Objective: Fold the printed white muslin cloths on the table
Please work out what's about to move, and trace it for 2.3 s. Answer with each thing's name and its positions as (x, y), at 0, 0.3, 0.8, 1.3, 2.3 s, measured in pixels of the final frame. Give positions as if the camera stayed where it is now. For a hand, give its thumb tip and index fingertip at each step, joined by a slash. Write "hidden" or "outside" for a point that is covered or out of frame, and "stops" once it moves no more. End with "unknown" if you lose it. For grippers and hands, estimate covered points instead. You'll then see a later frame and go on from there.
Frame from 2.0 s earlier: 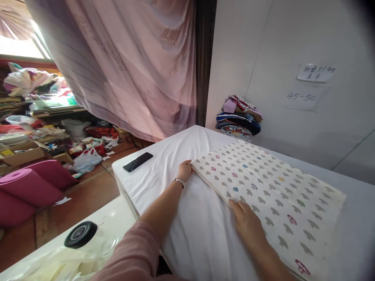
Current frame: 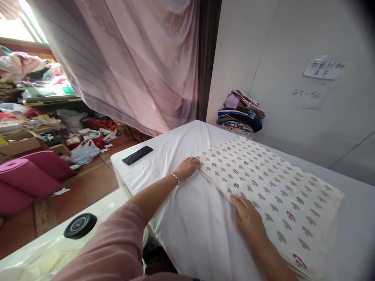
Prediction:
left hand: (198, 167)/(202, 168) (199, 167)/(201, 168) (198, 167)/(199, 169) (198, 167)/(200, 167) (205, 174)/(206, 174)

